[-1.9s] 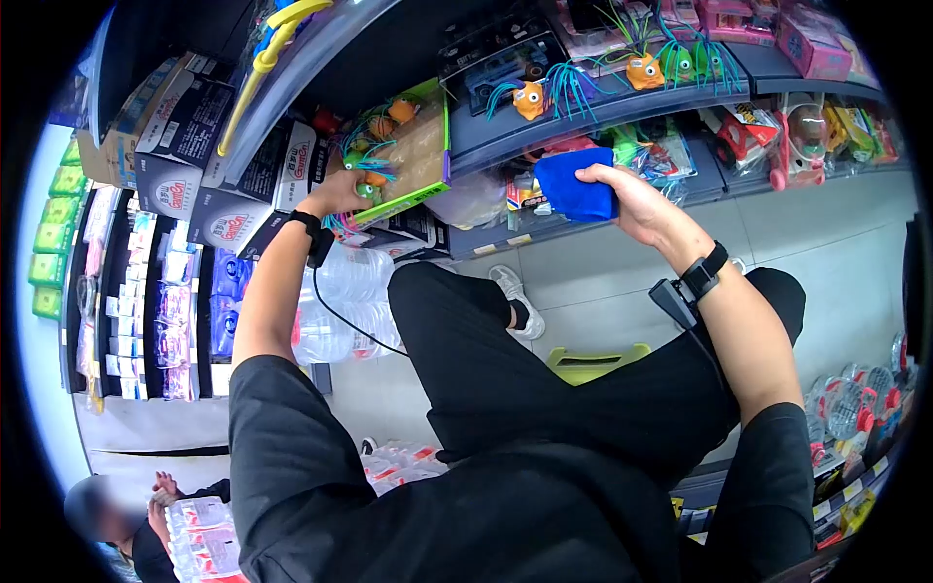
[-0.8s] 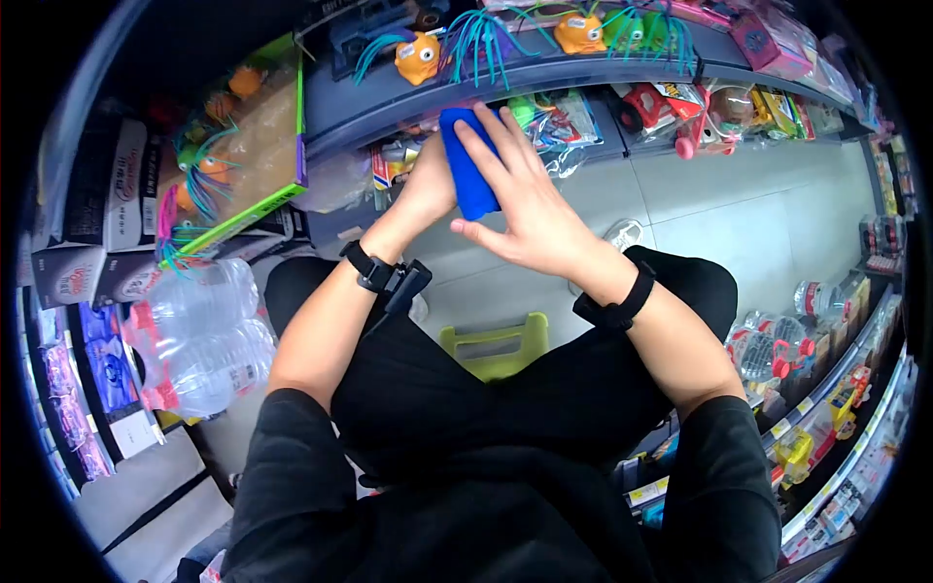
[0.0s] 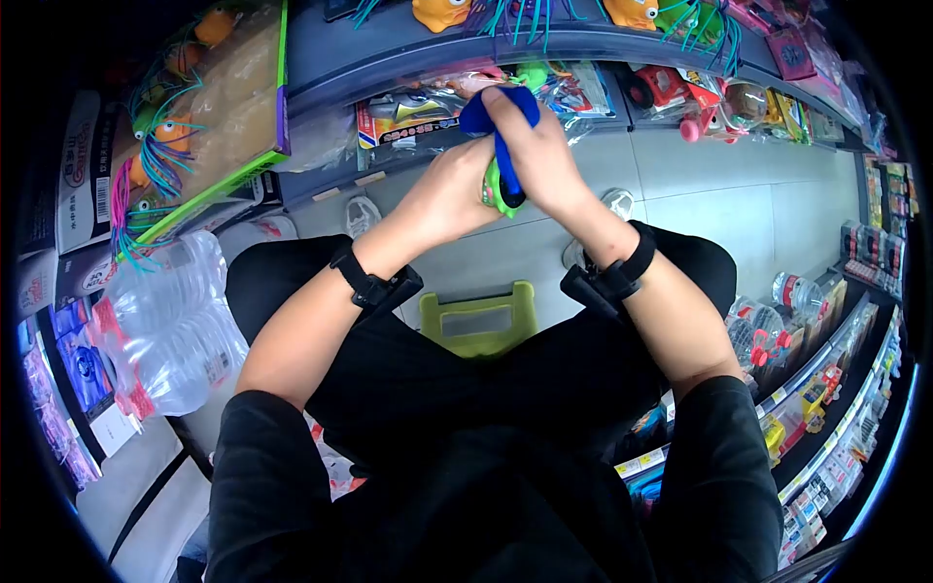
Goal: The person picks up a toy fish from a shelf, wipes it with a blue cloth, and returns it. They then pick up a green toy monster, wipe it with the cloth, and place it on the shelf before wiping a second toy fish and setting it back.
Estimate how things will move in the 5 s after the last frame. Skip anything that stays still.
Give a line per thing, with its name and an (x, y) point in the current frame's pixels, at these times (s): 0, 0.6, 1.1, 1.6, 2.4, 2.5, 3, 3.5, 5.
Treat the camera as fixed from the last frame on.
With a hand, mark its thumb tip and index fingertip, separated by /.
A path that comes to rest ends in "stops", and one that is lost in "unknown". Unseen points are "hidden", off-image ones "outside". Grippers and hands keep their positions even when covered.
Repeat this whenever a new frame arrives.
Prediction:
blue cloth: (503, 128) (547, 93) (529, 129) (515, 130) (501, 124) (495, 127) (519, 111) (550, 92) (483, 121)
green monster toy with pink hair: (499, 187) (475, 96) (488, 122) (502, 162) (512, 165) (513, 166) (521, 168) (515, 136) (457, 130)
left hand: (503, 202)/(507, 156) (447, 75)/(487, 62) (489, 124)/(505, 114) (488, 131)/(511, 139) (489, 134)/(522, 134) (491, 135)/(526, 136) (509, 154)/(536, 168) (488, 118)/(535, 149) (448, 110)/(483, 102)
right hand: (491, 95)/(484, 106) (589, 53)/(530, 53) (540, 105)/(513, 97) (543, 94)/(495, 111) (486, 121)/(503, 85) (481, 123)/(499, 89) (536, 76)/(503, 107) (585, 50)/(539, 60) (502, 146)/(486, 95)

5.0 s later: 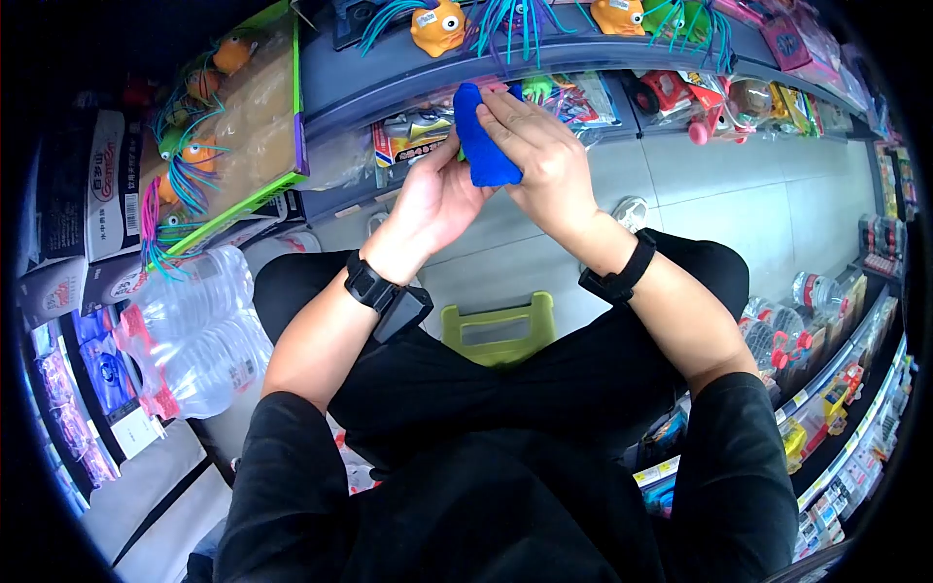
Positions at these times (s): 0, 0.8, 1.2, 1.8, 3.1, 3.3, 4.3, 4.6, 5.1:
blue cloth: (483, 137) (554, 126) (495, 151) (530, 143) (538, 128) (554, 116) (576, 94) (585, 169) (527, 196)
green monster toy with pink hair: (461, 147) (479, 122) (449, 111) (509, 192) (525, 189) (508, 159) (500, 153) (462, 129) (474, 131)
left hand: (451, 129)/(484, 119) (463, 124)/(493, 109) (441, 105)/(475, 92) (523, 200)/(527, 165) (498, 151)/(560, 182) (468, 133)/(527, 143) (493, 172)/(513, 130) (470, 138)/(470, 106) (486, 149)/(476, 97)
right hand: (502, 160)/(482, 113) (536, 134)/(538, 86) (512, 179)/(488, 106) (515, 166)/(502, 152) (538, 102)/(511, 114) (567, 83)/(535, 99) (563, 85)/(556, 79) (561, 127)/(550, 153) (506, 143)/(496, 177)

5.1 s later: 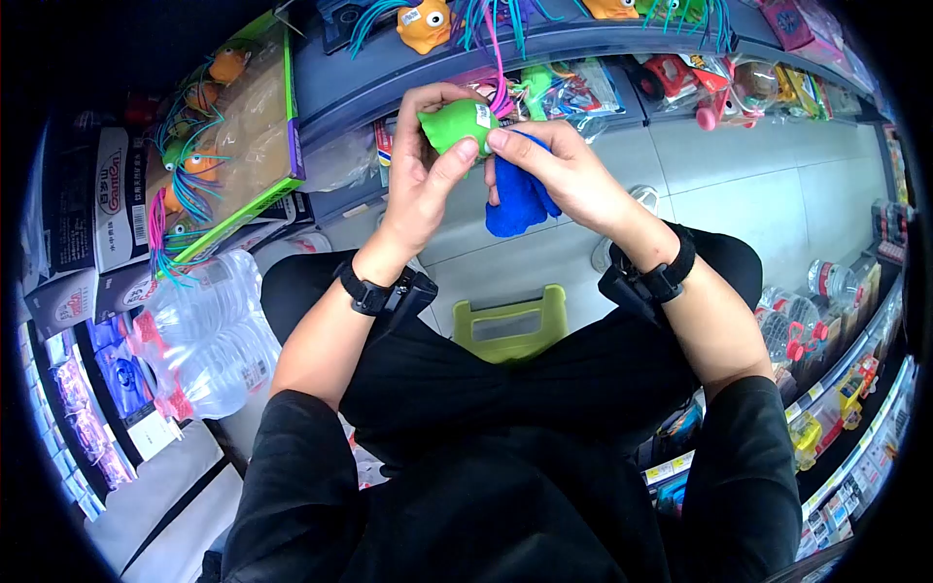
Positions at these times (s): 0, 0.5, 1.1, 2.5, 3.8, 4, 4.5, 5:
green monster toy with pink hair: (459, 127) (460, 113) (477, 121) (485, 123) (489, 117) (484, 126) (474, 133) (474, 128)
left hand: (471, 144)/(461, 92) (463, 123)/(452, 80) (482, 142)/(470, 91) (493, 144)/(480, 99) (473, 131)/(464, 94) (476, 137)/(462, 92) (479, 142)/(461, 107) (480, 145)/(463, 100)
right hand: (493, 137)/(488, 171) (486, 138)/(475, 112) (497, 143)/(494, 96) (504, 140)/(494, 102) (498, 129)/(489, 97) (495, 137)/(487, 103) (484, 150)/(474, 131) (493, 134)/(479, 120)

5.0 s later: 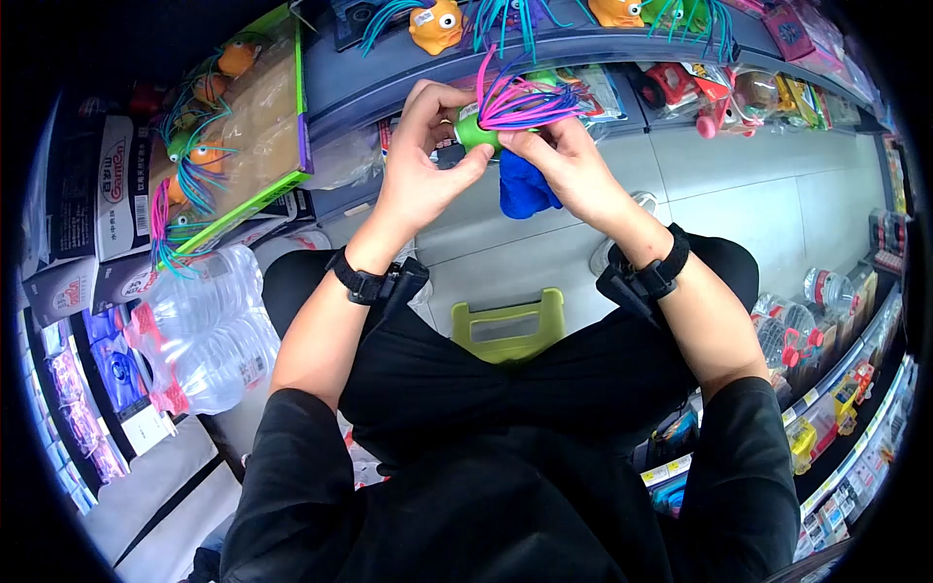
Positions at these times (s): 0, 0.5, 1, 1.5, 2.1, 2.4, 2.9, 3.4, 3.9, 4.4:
blue cloth: (526, 185) (547, 183) (550, 174) (549, 205) (549, 209) (557, 209) (543, 187) (529, 179) (521, 176) (531, 173)
green monster toy with pink hair: (484, 128) (469, 147) (493, 180) (461, 127) (489, 149) (499, 153) (491, 119) (480, 111) (454, 96) (379, 47)
left hand: (489, 145)/(474, 100) (488, 170)/(492, 113) (509, 208)/(513, 148) (483, 138)/(458, 94) (410, 118)/(394, 110) (470, 143)/(484, 110) (444, 98)/(463, 74) (444, 109)/(450, 75) (458, 115)/(424, 69) (395, 56)/(354, 26)
right hand: (503, 135)/(489, 121) (504, 151)/(489, 143) (524, 101)/(497, 118) (502, 154)/(487, 116) (507, 161)/(482, 150) (522, 157)/(490, 150) (516, 125)/(486, 104) (500, 117)/(478, 99) (488, 115)/(473, 73) (501, 112)/(473, 102)

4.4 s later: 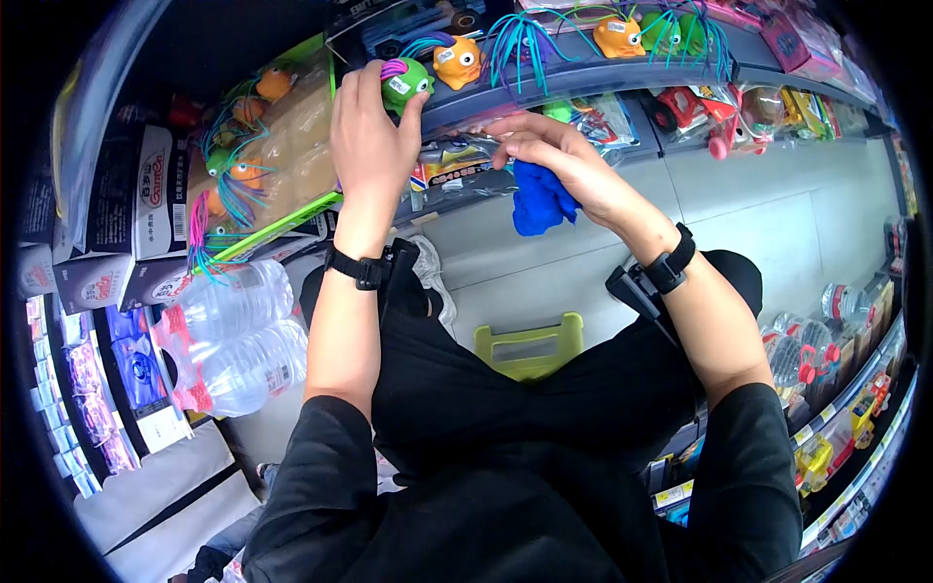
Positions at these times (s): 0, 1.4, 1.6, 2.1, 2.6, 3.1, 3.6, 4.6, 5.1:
blue cloth: (542, 197) (495, 160) (494, 152) (499, 154) (505, 157) (519, 207) (490, 196) (479, 237) (494, 227)
green monster toy with pink hair: (407, 85) (387, 83) (419, 84) (406, 74) (418, 80) stops
left hand: (422, 92)/(384, 64) (400, 93)/(362, 68) (429, 93)/(400, 66) (414, 82)/(384, 56) (413, 98)/(390, 58) (389, 113)/(382, 87) (471, 186)/(472, 180) (229, 164)/(209, 182) (247, 182)/(229, 175)
right hand: (514, 143)/(490, 134) (457, 119)/(493, 58) (460, 111)/(502, 53) (463, 117)/(490, 59) (472, 118)/(500, 57) (498, 137)/(478, 154) (526, 193)/(509, 161) (472, 225)/(469, 216) (476, 232)/(506, 229)

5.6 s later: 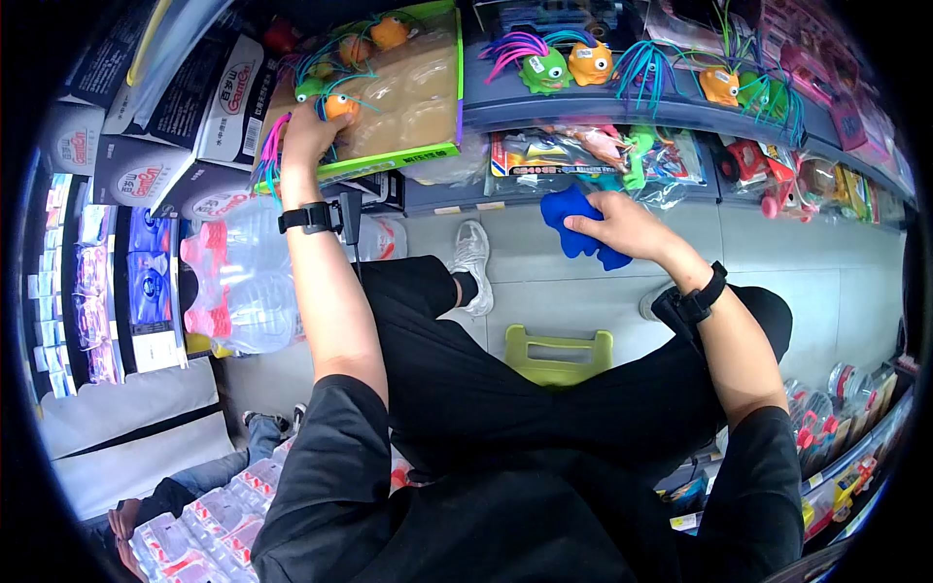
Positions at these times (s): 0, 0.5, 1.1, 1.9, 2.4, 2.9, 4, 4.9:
blue cloth: (582, 227) (585, 224) (597, 220) (628, 221) (715, 198) (752, 169) (679, 183) (675, 188)
orange fish toy with teal hair: (341, 109) (341, 109) (344, 107) (350, 97) outside (684, 150) (665, 192) (671, 183)
left hand: (349, 115)/(327, 97) (344, 111)/(313, 93) (348, 120)/(324, 101) (349, 105)/(330, 80) (407, 29)/outside (675, 170)/(670, 119) (663, 193)/(665, 174) (615, 107)/(622, 126)
right hand: (569, 223)/(585, 232) (571, 222)/(590, 230) (585, 221)/(600, 225) (619, 214)/(622, 214) (762, 156)/(703, 149) (769, 153)/(742, 133) (683, 142)/(650, 153) (694, 155)/(664, 154)

